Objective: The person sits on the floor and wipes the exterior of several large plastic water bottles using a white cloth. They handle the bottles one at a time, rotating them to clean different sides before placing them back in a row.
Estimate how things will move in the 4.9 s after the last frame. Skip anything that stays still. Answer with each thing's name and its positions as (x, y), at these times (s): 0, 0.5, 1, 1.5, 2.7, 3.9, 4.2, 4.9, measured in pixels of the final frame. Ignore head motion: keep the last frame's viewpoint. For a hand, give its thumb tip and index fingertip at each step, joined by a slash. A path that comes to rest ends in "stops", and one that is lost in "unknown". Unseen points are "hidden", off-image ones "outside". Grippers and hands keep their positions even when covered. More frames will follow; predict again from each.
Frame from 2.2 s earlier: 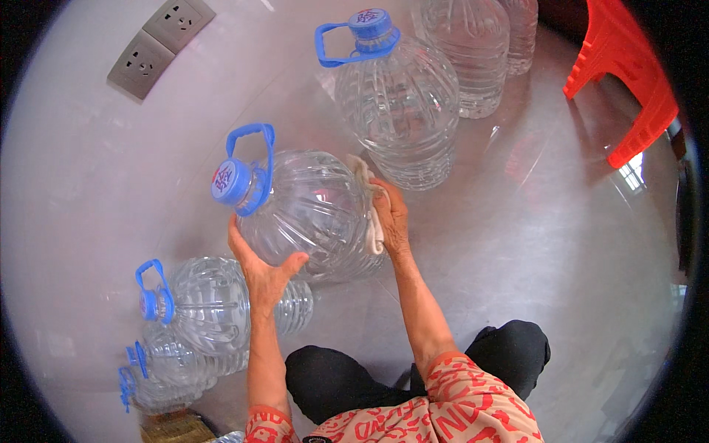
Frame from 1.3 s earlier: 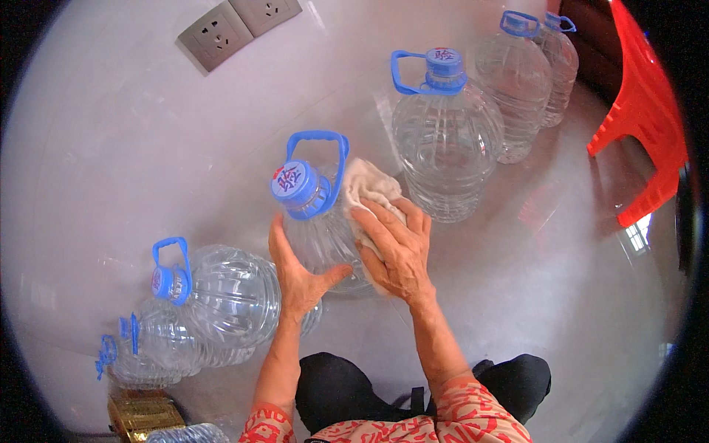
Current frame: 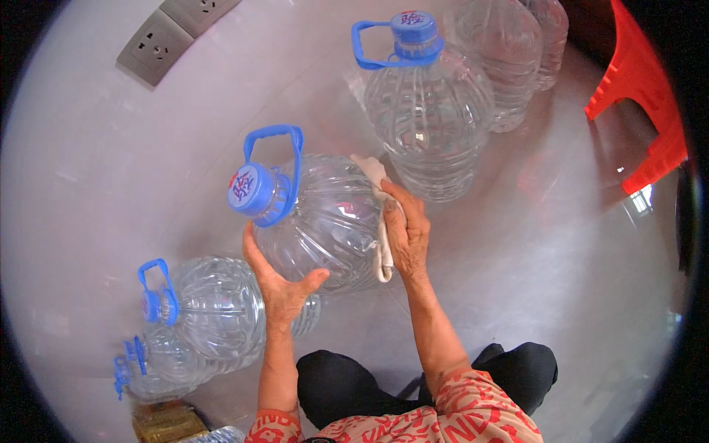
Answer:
white cloth: (380, 216) (388, 233) (327, 198) (307, 227) (254, 190) (291, 233) (361, 207) (384, 213)
large clear water bottle with blue cap: (319, 221) (318, 222) (301, 238) (304, 240) (284, 241) (291, 241) (307, 228) (320, 224)
left hand: (330, 271)/(251, 224) (331, 267)/(253, 223) (275, 269)/(257, 224) (273, 259)/(264, 218) (326, 262)/(274, 219) (266, 262)/(258, 227) (301, 225)/(247, 198) (286, 199)/(255, 190)
right hand: (390, 209)/(386, 186) (398, 217)/(393, 199) (324, 248)/(305, 223) (323, 253)/(305, 233) (280, 211)/(249, 204) (323, 250)/(304, 236) (349, 170)/(343, 153) (378, 178)/(373, 170)

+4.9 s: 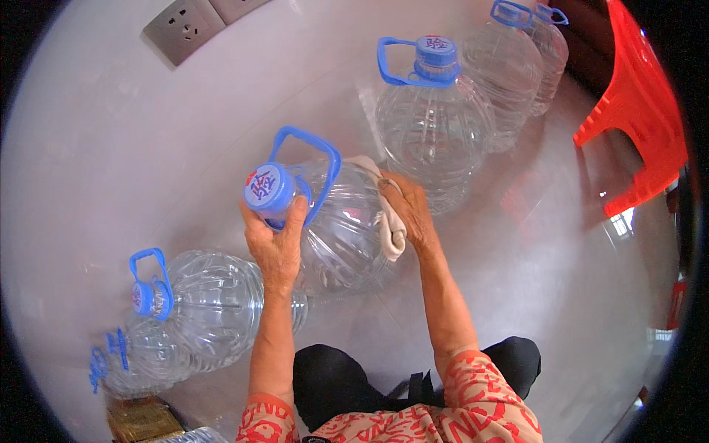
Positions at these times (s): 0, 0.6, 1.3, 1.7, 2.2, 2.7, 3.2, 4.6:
white cloth: (387, 219) (389, 235) (375, 187) (394, 228) (393, 249) (386, 235) (390, 260) (333, 180)
large clear water bottle with blue cap: (332, 224) (332, 227) (333, 227) (325, 240) (334, 233) (339, 235) (337, 236) (326, 223)
left hand: (302, 196)/(268, 185) (296, 199)/(262, 185) (306, 217)/(266, 200) (286, 243)/(245, 223) (291, 210)/(254, 190) (299, 205)/(262, 186) (298, 201)/(261, 183) (318, 218)/(278, 203)
right hand: (385, 185)/(379, 177) (394, 216)/(389, 197) (346, 175)/(337, 164) (390, 222)/(390, 219) (401, 239)/(399, 227) (389, 237)/(392, 209) (396, 253)/(400, 240) (318, 166)/(316, 162)

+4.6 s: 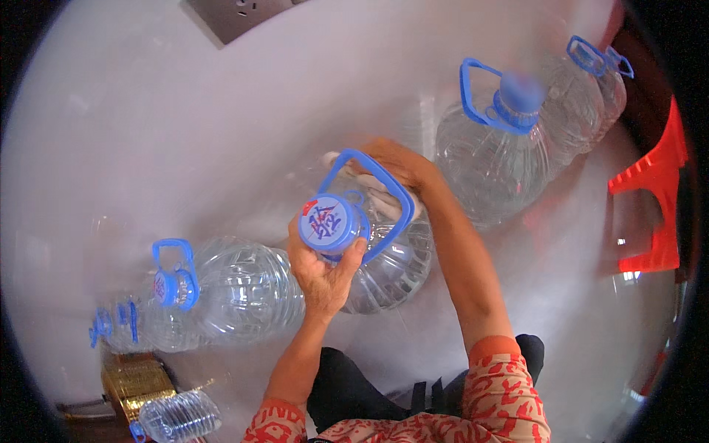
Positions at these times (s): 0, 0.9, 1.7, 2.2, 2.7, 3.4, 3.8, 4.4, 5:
white cloth: (374, 190) (491, 131) (516, 145) (513, 143) (528, 166) (514, 134) (511, 102) (508, 160) (524, 134)
large clear water bottle with blue cap: (491, 161) (491, 161) (491, 161) (494, 159) (495, 152) (500, 152) (483, 146) (498, 154) (495, 155)
left hand: (361, 240)/(320, 215) (332, 235)/(294, 212) (350, 250)/(288, 243) (481, 155)/(451, 108) (507, 156)/(467, 109) (502, 166)/(466, 117) (489, 167)/(449, 126) (475, 157)/(438, 129) (481, 153)/(448, 122)
right hand: (361, 174)/(359, 167) (490, 174)/(493, 150) (515, 160)/(530, 130) (511, 171)/(520, 139) (539, 156)/(535, 135) (505, 124)/(502, 119) (521, 142)/(514, 112) (503, 157)/(500, 152) (526, 173)/(531, 145)

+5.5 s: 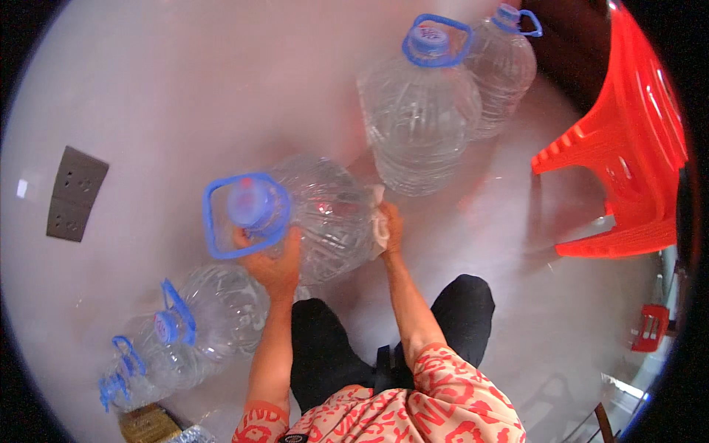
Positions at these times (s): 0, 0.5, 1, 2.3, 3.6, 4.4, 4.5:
white cloth: (379, 221) (374, 247) (319, 171) (284, 249) (291, 237) (295, 244) (293, 245)
large clear water bottle with blue cap: (310, 219) (311, 221) (301, 233) (281, 235) (281, 232) (301, 235) (300, 237)
left hand: (293, 230)/(247, 216) (300, 224)/(250, 210) (306, 227)/(258, 203) (268, 245)/(254, 228) (292, 234)/(271, 225) (289, 242)/(298, 243) (292, 242)/(297, 245)
right hand: (378, 212)/(377, 205) (390, 230)/(374, 232) (328, 170)/(333, 147) (268, 187)/(267, 170) (285, 178)/(272, 161) (294, 160)/(283, 144) (294, 160)/(283, 144)

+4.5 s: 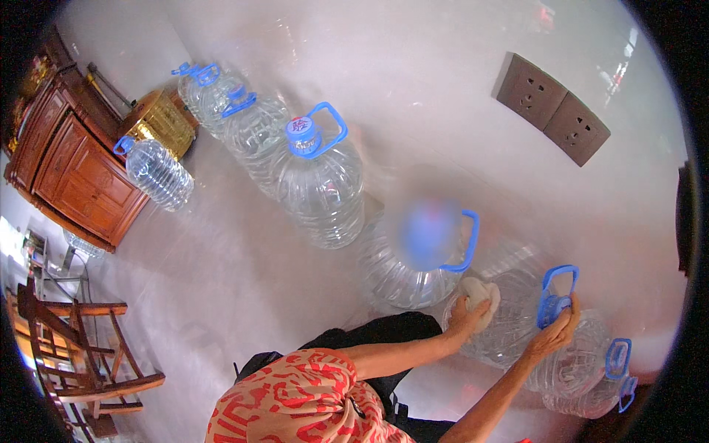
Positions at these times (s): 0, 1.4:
left hand: (487, 301)/(473, 297) (484, 290)/(480, 284)

